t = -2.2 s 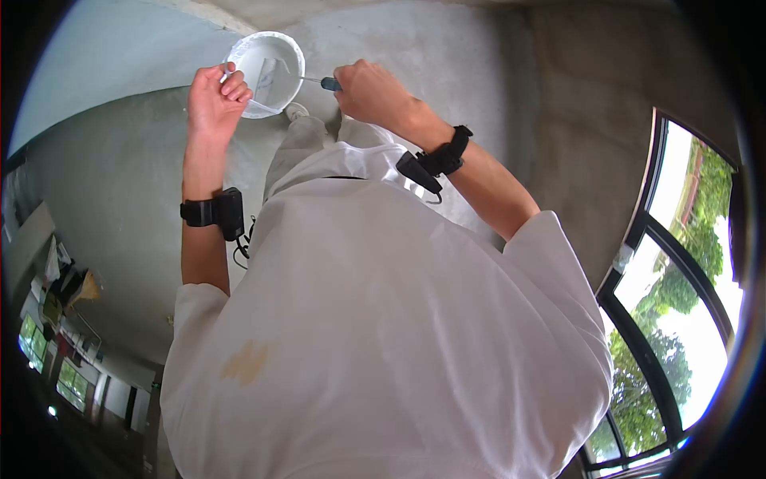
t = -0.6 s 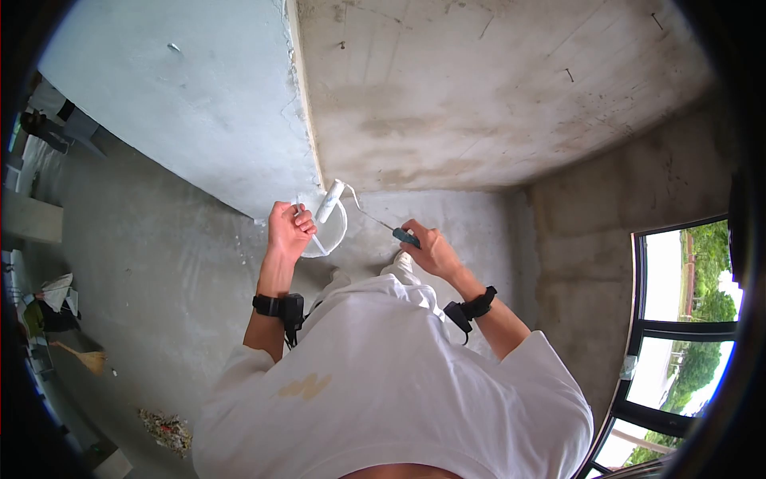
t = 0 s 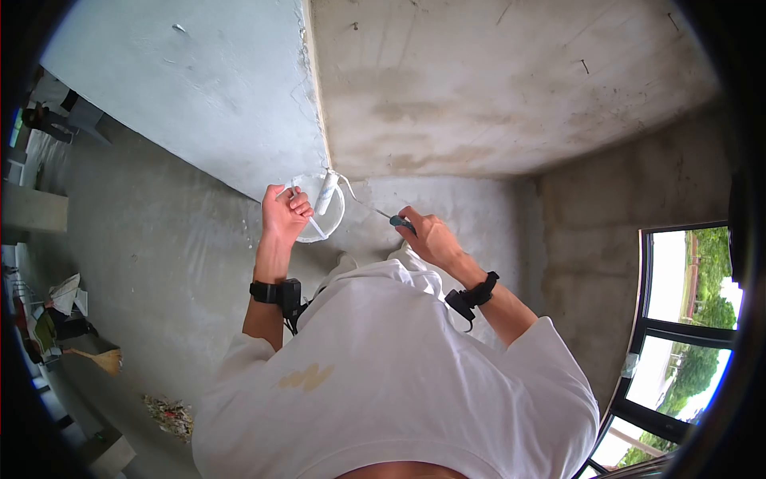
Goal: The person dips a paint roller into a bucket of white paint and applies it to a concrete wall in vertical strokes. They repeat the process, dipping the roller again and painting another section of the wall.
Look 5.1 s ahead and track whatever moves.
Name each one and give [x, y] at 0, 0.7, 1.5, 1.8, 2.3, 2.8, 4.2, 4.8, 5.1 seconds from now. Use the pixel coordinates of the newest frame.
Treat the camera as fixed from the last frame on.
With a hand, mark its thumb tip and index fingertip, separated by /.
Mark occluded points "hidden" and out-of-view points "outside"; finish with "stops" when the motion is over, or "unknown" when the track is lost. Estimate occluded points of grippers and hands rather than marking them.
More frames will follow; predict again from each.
small paint roller with blue handle: [357, 200] [470, 24] outside outside outside outside outside [449, 4] outside
white plastic paint bucket: [314, 207] [309, 216] [283, 230] [290, 225] [293, 233] [290, 243] [287, 237] [289, 232] [291, 227]
left hand: [283, 185]/[294, 193] [280, 196]/[289, 204] [254, 217]/[263, 223] [261, 216]/[270, 222] [264, 221]/[273, 228] [261, 233]/[271, 236] [263, 234]/[272, 240] [264, 229]/[273, 234] [267, 223]/[276, 229]
right hand: [403, 229]/[407, 219] [517, 122]/[505, 119] outside [422, 31]/[414, 26] outside [420, 34]/[413, 28] [435, 59]/[434, 54] [443, 68]/[438, 83] outside

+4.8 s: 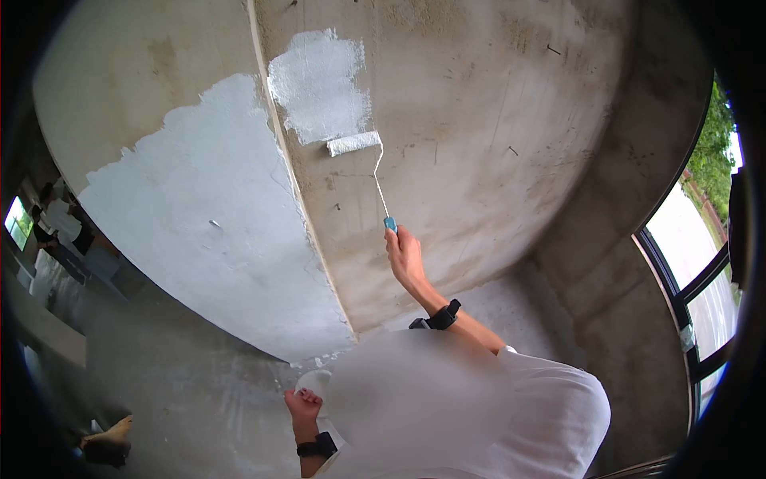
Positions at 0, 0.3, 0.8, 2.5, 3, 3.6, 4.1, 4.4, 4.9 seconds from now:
small paint roller with blue handle: [376, 175] [376, 75] [385, 171] hidden [402, 166] [398, 163] [401, 79] [408, 107] [418, 87]
white plastic paint bucket: [315, 388] [315, 384] [323, 386] [308, 394] [305, 388] [312, 379] [307, 381] [304, 374] [309, 370]
left hand: [292, 388]/[301, 391] [293, 383]/[303, 387] [295, 381]/[304, 384] [276, 387]/[285, 392] [277, 383]/[286, 387] [284, 372]/[293, 377] [279, 371]/[287, 375] [276, 365]/[284, 370] [277, 360]/[287, 366]
right hand: [389, 229]/[391, 240] [392, 144]/[391, 160] [399, 226]/[399, 238] [412, 234]/[410, 252] [406, 159]/[401, 178] [415, 206]/[415, 216] [431, 132]/[441, 136] [431, 164]/[437, 169] [425, 148]/[428, 159]

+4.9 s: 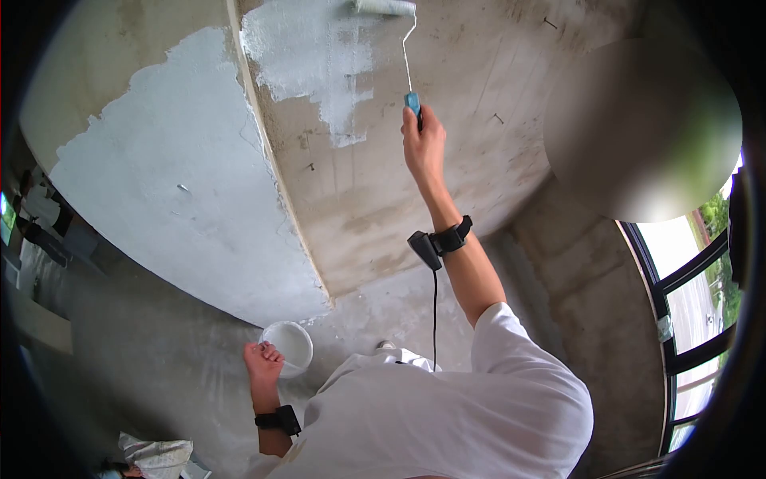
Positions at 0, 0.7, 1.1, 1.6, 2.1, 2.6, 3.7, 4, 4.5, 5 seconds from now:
small paint roller with blue handle: [405, 43] [400, 120] [410, 58] [410, 105] [417, 85] [428, 78] [455, 45] [433, 140] [383, 261] [359, 309]
white plastic paint bucket: [286, 348] [296, 345] [301, 345] [301, 342] [302, 345] [306, 342] [310, 340] [317, 334] [326, 317] [335, 314]
left hand: [253, 340]/[263, 346] [266, 335]/[275, 341] [270, 333]/[280, 339] [270, 333]/[279, 339] [270, 335]/[278, 341] [275, 334]/[284, 339] [281, 329]/[289, 334] [287, 322]/[295, 328] [301, 311]/[308, 315] [308, 307]/[316, 311]
right hand: [409, 113]/[411, 126] [411, 175]/[414, 179] [419, 123]/[422, 132] [423, 162]/[426, 166] [427, 144]/[430, 148] [433, 138]/[436, 148] [455, 105]/[460, 120] [439, 186]/[445, 195] [426, 280]/[434, 280] [387, 312]/[398, 313]

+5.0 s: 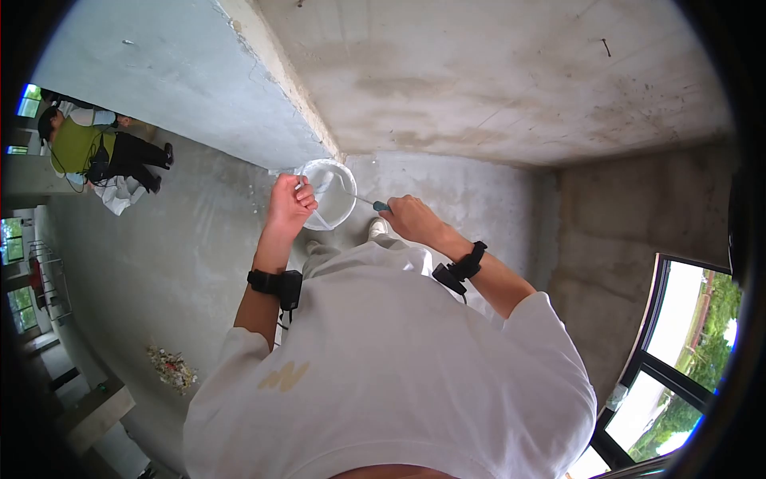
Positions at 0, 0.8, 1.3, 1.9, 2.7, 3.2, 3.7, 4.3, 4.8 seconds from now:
small paint roller with blue handle: [356, 196] [387, 215] [402, 221] [393, 201] [412, 166] [408, 175] [398, 183] [391, 178] [403, 177]
white plastic paint bucket: [324, 194] [357, 210] [375, 217] [357, 206] [371, 166] [370, 173] [361, 180] [355, 180] [351, 180]
left hand: [296, 177]/[304, 184] [332, 189]/[339, 197] [353, 194]/[361, 202] [333, 177]/[338, 186] [333, 127]/[345, 139] [332, 134]/[344, 146] [328, 139]/[339, 151] [320, 143]/[330, 155] [312, 137]/[324, 150]
right hand: [384, 213]/[396, 219] [409, 231]/[419, 235] [426, 235]/[425, 238] [432, 236]/[442, 235] [447, 218]/[455, 215] [443, 223]/[453, 220] [438, 226]/[448, 224] [435, 228]/[446, 225] [451, 228]/[460, 231]

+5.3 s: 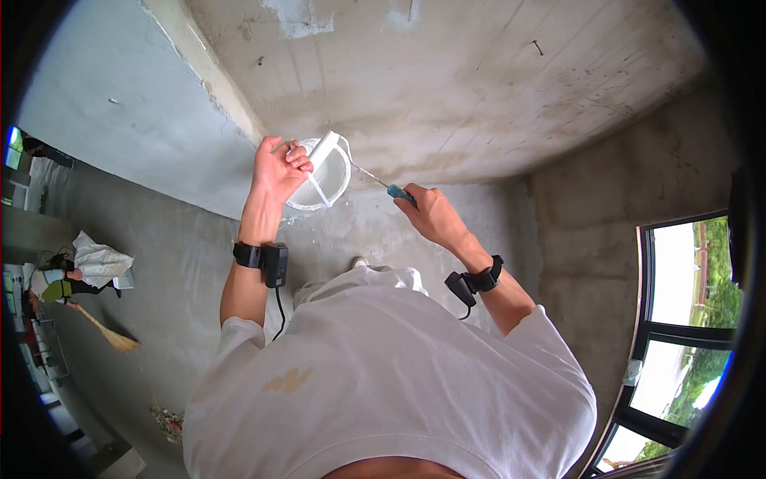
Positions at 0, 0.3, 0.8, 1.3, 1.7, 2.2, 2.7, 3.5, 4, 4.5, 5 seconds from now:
small paint roller with blue handle: [353, 165] [350, 169] [353, 164] [350, 156] [349, 157] [358, 156] [392, 72] [429, 49] [435, 53] [432, 57] [431, 63]
white plastic paint bucket: [316, 174] [314, 174] [310, 178] [310, 181] [308, 183] [308, 187] [309, 185] [307, 185] [310, 184] [310, 186] [306, 190]
left hand: [280, 137]/[291, 147] [278, 138]/[288, 149] [275, 144]/[285, 154] [276, 147]/[285, 158] [275, 151]/[285, 160] [275, 155]/[286, 163] [277, 157]/[284, 166] [274, 163]/[283, 170] [274, 162]/[284, 170] [275, 163]/[285, 170] [270, 169]/[279, 177]
right hand: [400, 203]/[409, 204] [396, 204]/[405, 205] [396, 202]/[407, 200] [397, 197]/[407, 193] [397, 199]/[406, 193] [399, 197]/[409, 192] [416, 138]/[419, 142] [433, 111]/[431, 119] [439, 115]/[437, 124] stops

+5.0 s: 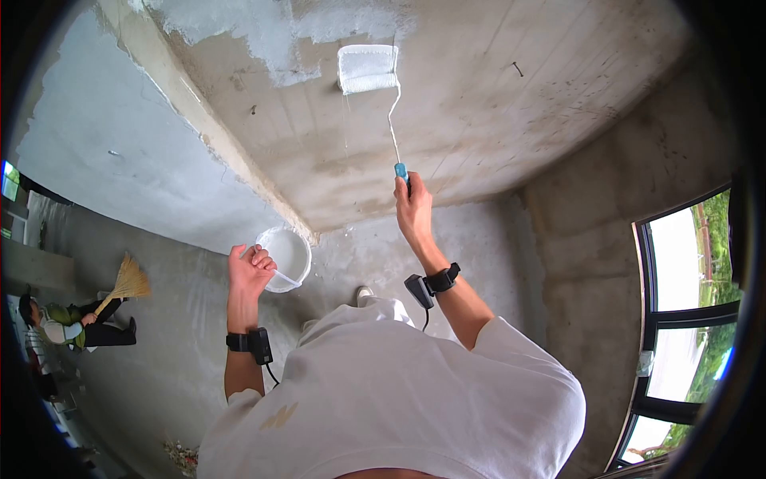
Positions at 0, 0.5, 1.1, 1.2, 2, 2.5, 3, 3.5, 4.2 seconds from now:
small paint roller with blue handle: [390, 116] [391, 118] [392, 120] [392, 121] [392, 132] [391, 138] [387, 146] [386, 153] [383, 158]
white plastic paint bucket: [281, 259] [273, 267] [271, 273] [270, 274] [270, 275] [271, 276] [270, 277] [270, 279] hidden
right hand: [402, 178]/[402, 183] [399, 178]/[400, 185] [400, 179]/[401, 187] [401, 179]/[402, 188] [401, 186]/[403, 194] [400, 191]/[403, 200] [397, 193]/[400, 204] [396, 196]/[399, 206] [392, 199]/[395, 208]

